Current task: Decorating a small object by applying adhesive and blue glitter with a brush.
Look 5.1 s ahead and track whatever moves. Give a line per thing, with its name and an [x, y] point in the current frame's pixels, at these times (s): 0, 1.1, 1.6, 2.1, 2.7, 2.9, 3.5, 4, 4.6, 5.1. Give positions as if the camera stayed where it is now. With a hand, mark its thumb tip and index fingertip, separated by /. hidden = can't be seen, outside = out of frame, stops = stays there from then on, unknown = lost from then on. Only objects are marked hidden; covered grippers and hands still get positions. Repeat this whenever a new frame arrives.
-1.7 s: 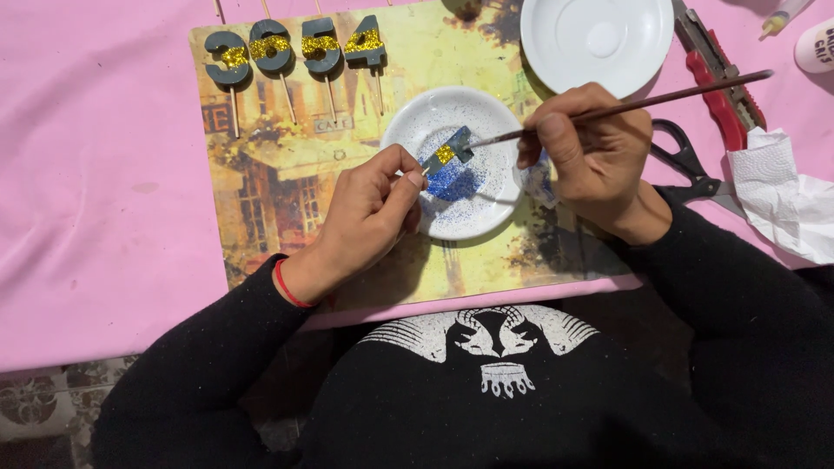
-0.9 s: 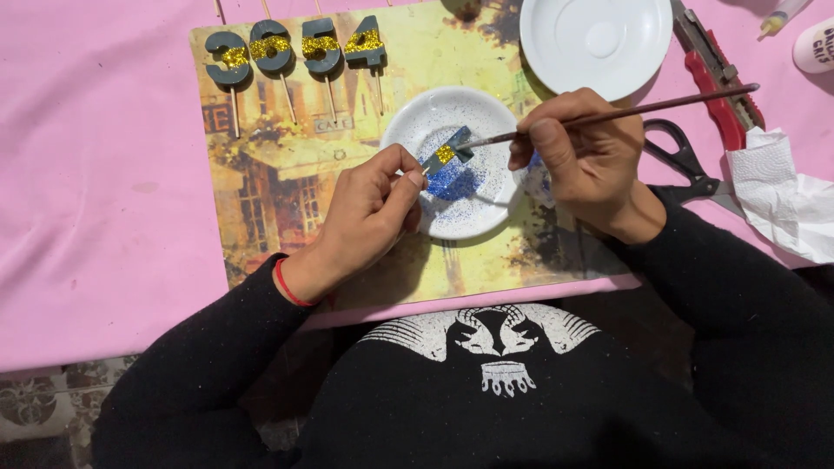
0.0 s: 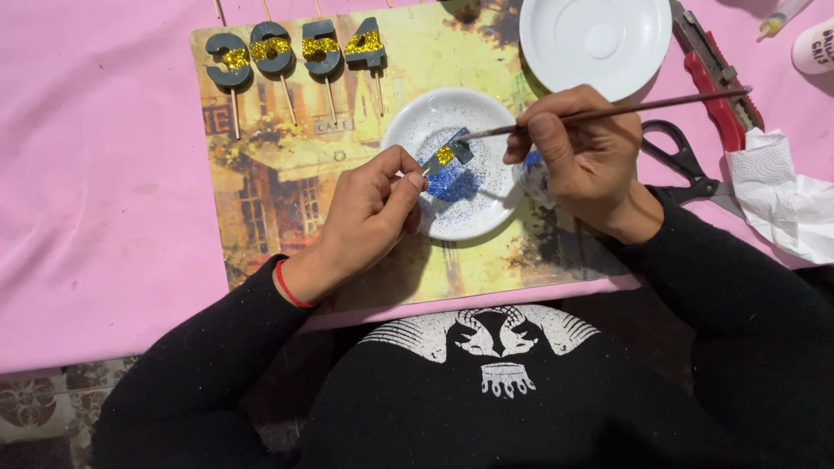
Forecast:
right hand: [536, 116]/[524, 120] [550, 105]/[540, 115] [548, 111]/[538, 124] [542, 111]/[531, 118] [551, 103]/[537, 113] [540, 113]/[529, 122] [531, 122]/[519, 124] [530, 124]/[518, 126] [530, 126]/[521, 130] [544, 119]/[528, 121]

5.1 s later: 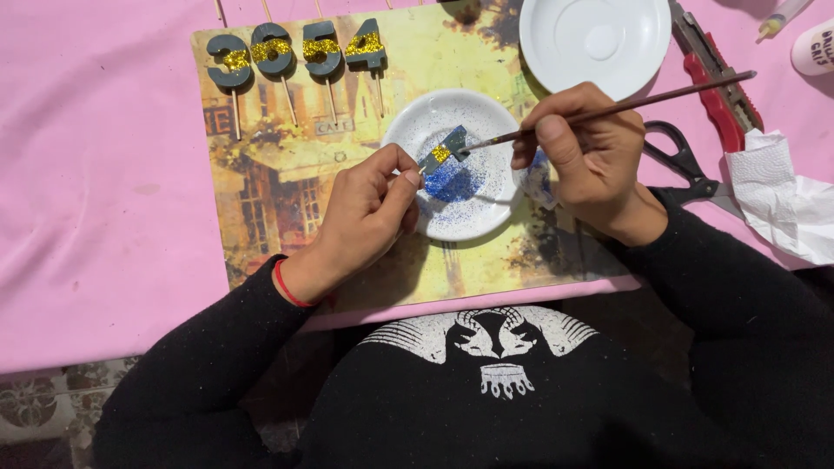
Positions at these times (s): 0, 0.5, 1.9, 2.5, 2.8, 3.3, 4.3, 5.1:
thin brown paintbrush: [607, 109] [600, 120] [610, 112] [605, 110] [607, 110] [614, 103] [595, 81] [598, 78]
right hand: [543, 119]/[528, 121] [535, 123]/[520, 125] [547, 118]/[532, 119] [544, 120]/[529, 123] [543, 120]/[530, 127] [552, 108]/[539, 110] [555, 87]/[547, 95] [550, 82]/[546, 96]

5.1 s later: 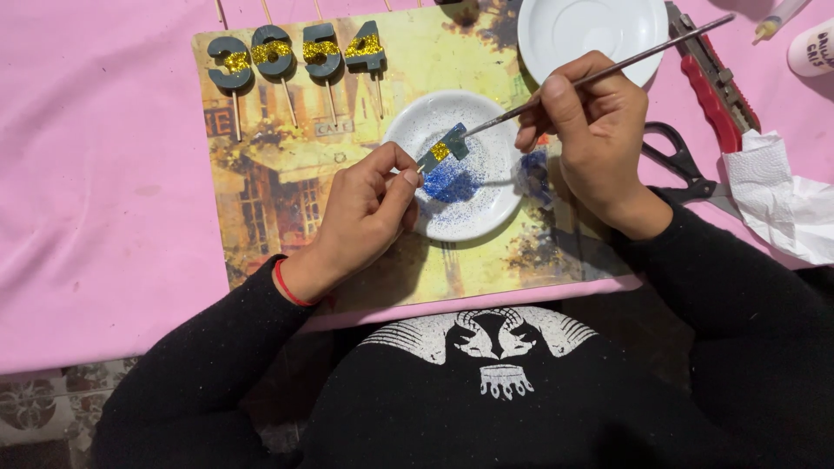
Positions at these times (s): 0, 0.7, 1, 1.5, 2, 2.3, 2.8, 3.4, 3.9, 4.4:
thin brown paintbrush: [596, 77] [600, 79] [605, 75] [701, 79] [699, 65] [687, 69] stops
right hand: [548, 81]/[545, 96] [545, 83]/[542, 96] [552, 74]/[551, 92] [681, 59]/[655, 57] [672, 62]/[657, 37] [681, 79]/[668, 38] [679, 68]/[674, 53] [667, 67]/[675, 43] [593, 166]/[621, 132] [585, 182]/[614, 124]

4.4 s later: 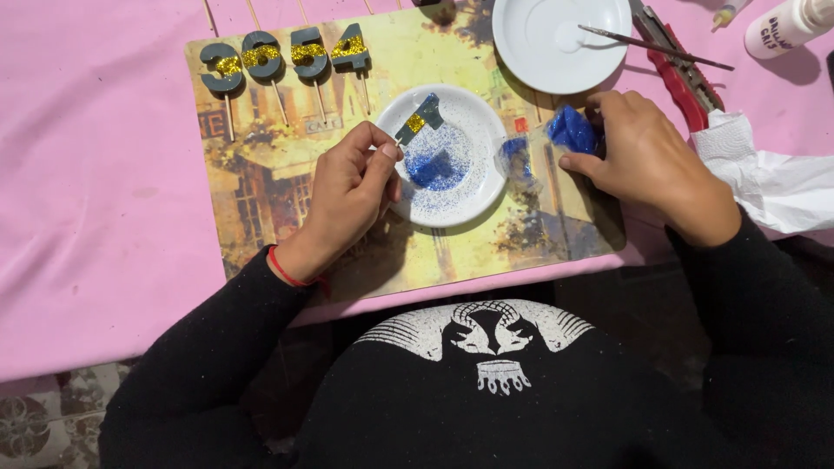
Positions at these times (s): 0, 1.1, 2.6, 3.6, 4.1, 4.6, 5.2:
dark number 1 candle with gold glitter band: [416, 122] [426, 144] [422, 142] [420, 147] stops
fuller plastic bag of blue glitter: [571, 130] [472, 96] [474, 112] [476, 114] [474, 117] [472, 110] [460, 114]
left hand: [394, 149]/[395, 161] [402, 165]/[404, 179] [399, 162]/[402, 178] [401, 164]/[401, 181] [402, 166]/[400, 183] stops
right hand: [567, 162]/[590, 106] [473, 132]/[470, 75] [455, 121]/[462, 94] [452, 115]/[465, 86] [454, 112]/[447, 92] [455, 112]/[449, 82] [443, 114]/[443, 93]

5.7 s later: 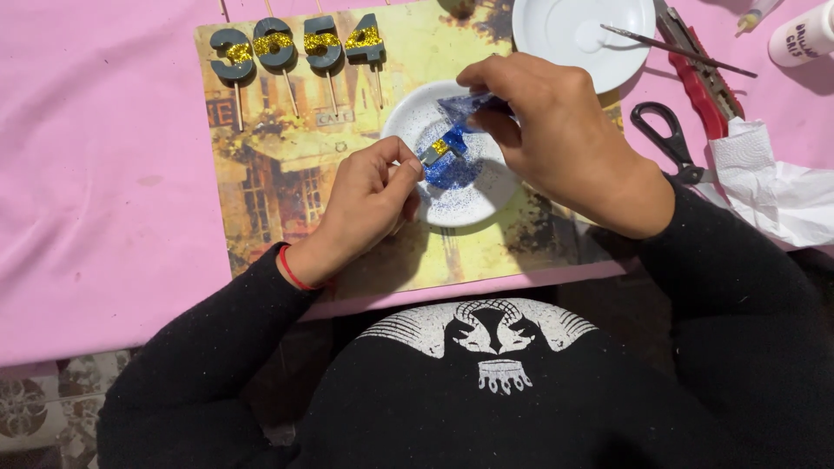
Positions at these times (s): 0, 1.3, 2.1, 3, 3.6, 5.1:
right hand: [472, 118]/[464, 81] [459, 115]/[465, 79] [466, 110]/[463, 90] [471, 118]/[464, 108] [471, 121]/[473, 97] [480, 108]/[484, 68]

